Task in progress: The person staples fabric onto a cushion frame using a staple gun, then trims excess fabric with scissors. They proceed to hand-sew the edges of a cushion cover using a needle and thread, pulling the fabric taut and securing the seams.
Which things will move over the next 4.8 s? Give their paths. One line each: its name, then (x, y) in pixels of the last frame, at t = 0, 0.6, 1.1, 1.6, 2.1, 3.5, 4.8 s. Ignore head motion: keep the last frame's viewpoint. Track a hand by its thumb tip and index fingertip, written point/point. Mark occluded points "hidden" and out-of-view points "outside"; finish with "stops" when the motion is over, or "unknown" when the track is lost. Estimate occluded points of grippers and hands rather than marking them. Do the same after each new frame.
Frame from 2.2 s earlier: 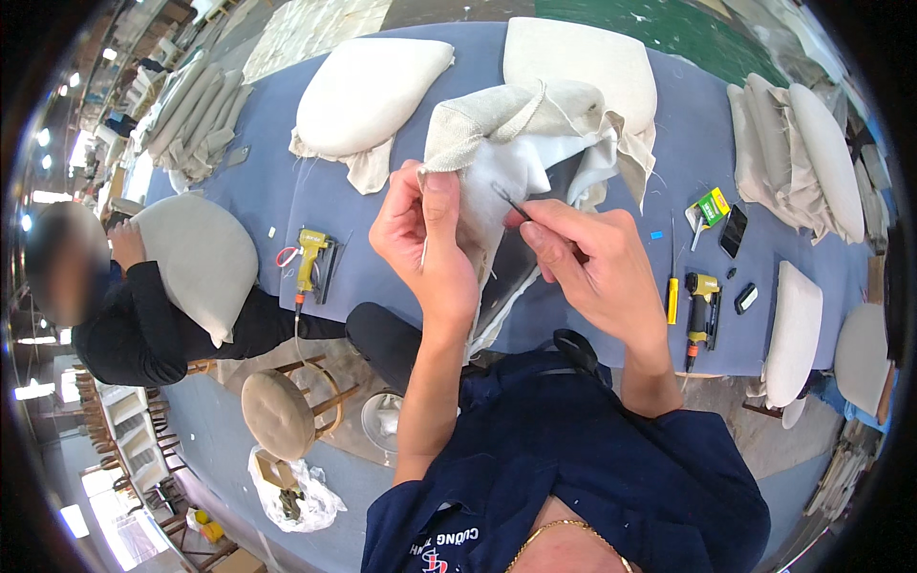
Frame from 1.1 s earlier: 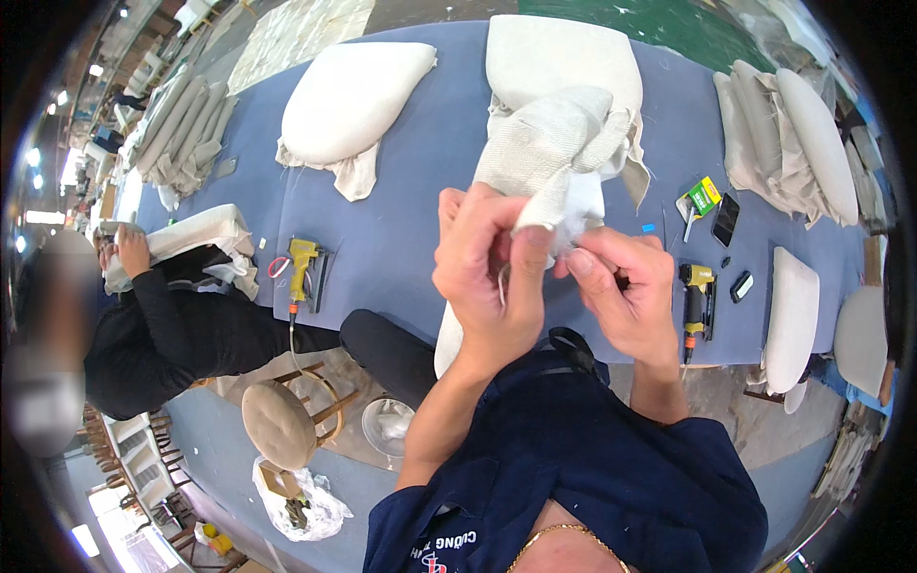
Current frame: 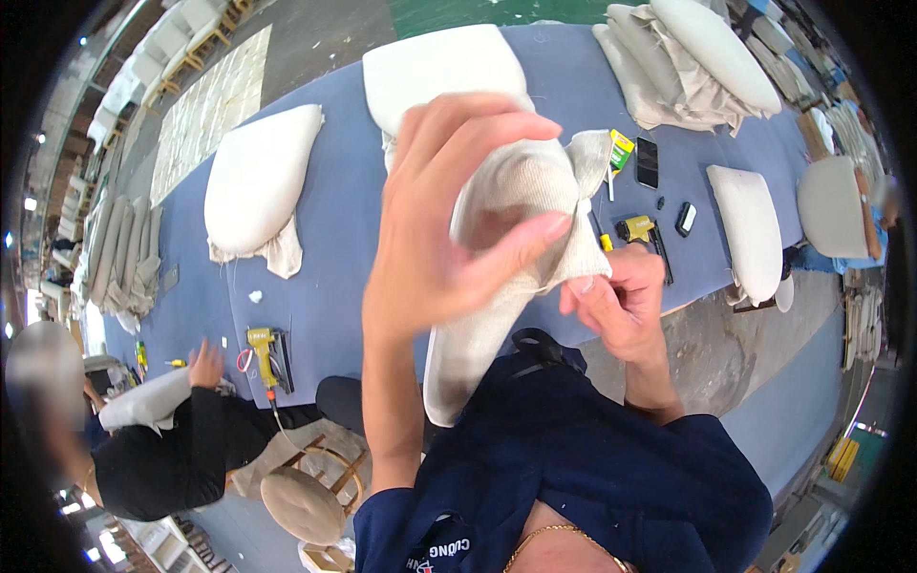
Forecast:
beige fabric-covered seat cushion: (509, 244) (544, 239) (544, 249) (534, 250) (522, 252) (525, 258) (477, 250)
left hand: (555, 207)/(547, 160) (605, 272)/(618, 238) (600, 302)/(615, 273) (589, 311)/(604, 273) (565, 309)/(586, 274) (567, 282)/(581, 271) (578, 307)/(586, 287)
right hand: (573, 278)/(557, 299) (593, 310)/(589, 312) (595, 324)/(597, 345) (586, 328)/(591, 335) (578, 328)/(587, 342) (566, 350)/(557, 368) (586, 339)/(585, 343)

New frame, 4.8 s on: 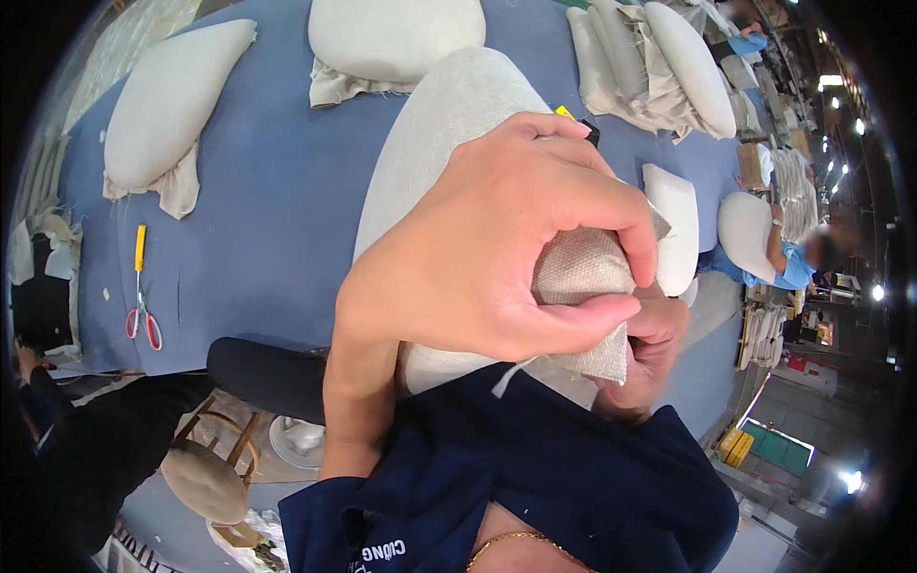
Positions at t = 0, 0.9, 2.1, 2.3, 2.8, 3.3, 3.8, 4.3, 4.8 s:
beige fabric-covered seat cushion: (458, 201) (451, 221) (366, 205) (389, 208) (339, 240) (351, 241) (396, 264) (389, 235) (351, 232)
left hand: (588, 293)/(614, 274) (541, 320)/(564, 295) (382, 330)/(235, 272) (382, 314)/(255, 289) (381, 352)/(270, 265) (348, 362)/(301, 324) (375, 422)/(310, 348) (371, 383)/(320, 343) (283, 371)/(266, 311)
right hand: (576, 328)/(569, 331) (564, 358)/(558, 360) (400, 47)/(386, 54) (430, 42)/(414, 50) (322, 158)/(326, 163) (399, 333)/(389, 318) (411, 386)/(404, 380) (388, 389)/(375, 384) (343, 372)/(324, 359)

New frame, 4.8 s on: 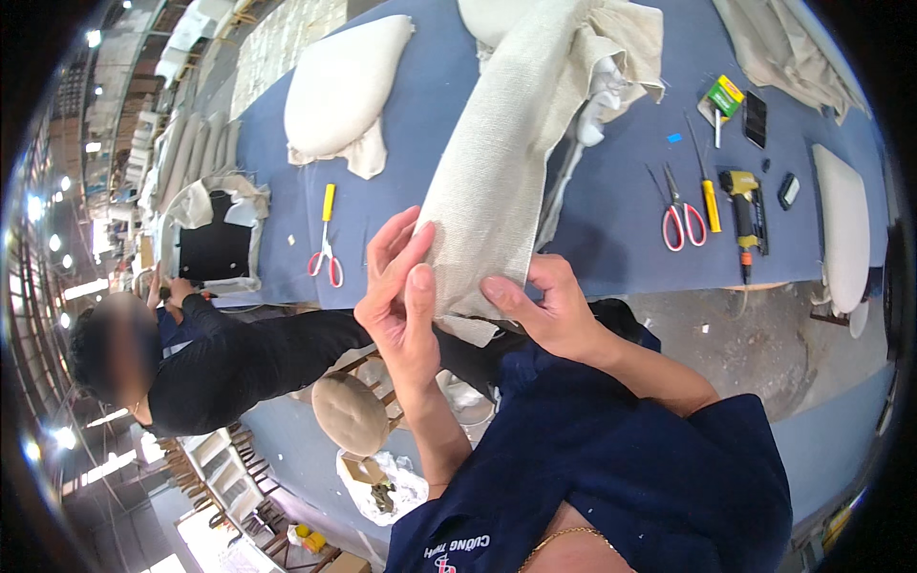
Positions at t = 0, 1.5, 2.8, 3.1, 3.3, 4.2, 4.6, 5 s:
beige fabric-covered seat cushion: (502, 165) (455, 177) (488, 179) (523, 174) (556, 165) (459, 131) (468, 116) (443, 146)
yellow pneumatic staple gun: (745, 208) (751, 196) (631, 284) (695, 177) (675, 150) (483, 76) (483, 100) (496, 150)
left hand: (427, 268)/(424, 223) (462, 258)/(415, 210) (479, 295)/(434, 223) (486, 79)/(494, 57) (535, 28)/(546, 32) (425, 99)/(405, 42) (428, 123)/(417, 39) (389, 84)/(412, 96)
right hand: (486, 288)/(474, 279) (745, 192)/(747, 181) (607, 292)/(615, 265) (665, 199)/(673, 179) (651, 174)/(659, 151) (484, 120)/(490, 100) (487, 142)/(491, 121) (499, 181)/(507, 159)

